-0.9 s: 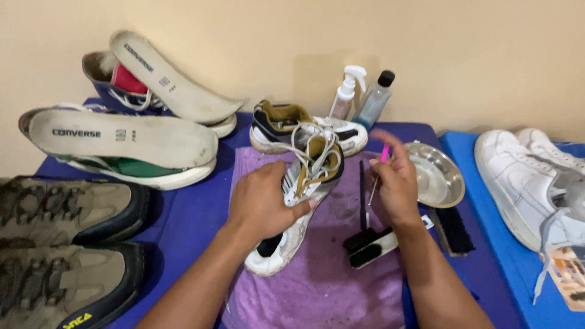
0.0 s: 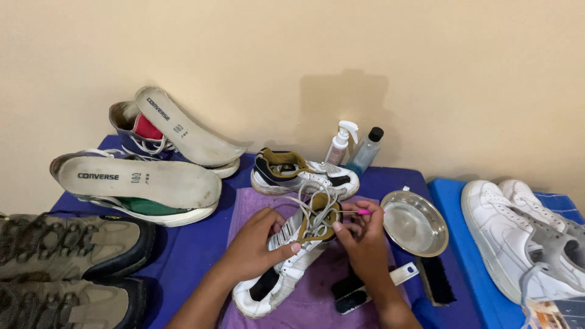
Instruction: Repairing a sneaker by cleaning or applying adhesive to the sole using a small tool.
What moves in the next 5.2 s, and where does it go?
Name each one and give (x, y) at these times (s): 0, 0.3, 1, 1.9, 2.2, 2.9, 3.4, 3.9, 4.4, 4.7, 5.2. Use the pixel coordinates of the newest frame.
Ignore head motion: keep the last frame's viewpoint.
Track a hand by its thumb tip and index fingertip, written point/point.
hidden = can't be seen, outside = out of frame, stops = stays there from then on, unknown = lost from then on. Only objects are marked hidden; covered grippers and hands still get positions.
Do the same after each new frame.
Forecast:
white sneaker with black toe patch and tan lining: (288, 256) (288, 253) (285, 250) (301, 240) (301, 192) (274, 177) stops
white sneaker with tan rubber sole: (303, 176) (303, 176) (309, 180) (288, 182) (311, 244) (315, 179) (321, 180) (313, 185) (307, 183) (304, 181) (312, 185)
pink-handled needle tool: (357, 212) (360, 213) (349, 211) (372, 213) (374, 210) (379, 201) (346, 225) (345, 220) (345, 217) (361, 214) (338, 225)
left hand: (300, 246)/(282, 236) (268, 207)/(276, 211) (288, 201)/(270, 156) (232, 200)/(219, 183) (251, 250)/(263, 233) (271, 213)/(292, 206) (289, 209)/(297, 187) (295, 220)/(296, 188) (293, 209)/(298, 192) (294, 208)/(292, 192) (298, 217)/(296, 191)
right hand: (337, 225)/(356, 206) (333, 226)/(355, 208) (325, 220)/(343, 209) (353, 206)/(363, 207) (363, 204)/(377, 196) (371, 190)/(367, 184) (319, 221)/(339, 193) (322, 219)/(330, 198) (324, 213)/(333, 190) (349, 211)/(361, 185) (322, 239)/(331, 191)

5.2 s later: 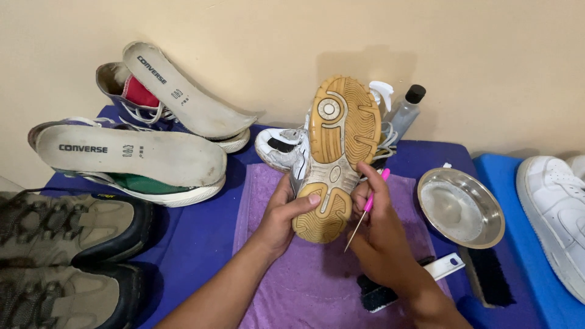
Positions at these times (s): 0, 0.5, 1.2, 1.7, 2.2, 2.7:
pink-handled needle tool: (367, 208) (366, 208) (391, 196) (388, 197) (393, 192) (405, 188)
left hand: (318, 198)/(315, 167) (312, 196)/(304, 163) (323, 199)/(312, 173) (326, 203)/(307, 158) (332, 210)/(307, 156) (329, 212)/(318, 159)
right hand: (347, 226)/(359, 167) (349, 224)/(356, 170) (370, 201)/(415, 152) (366, 209)/(406, 153) (383, 191)/(432, 150) (395, 180)/(416, 188)

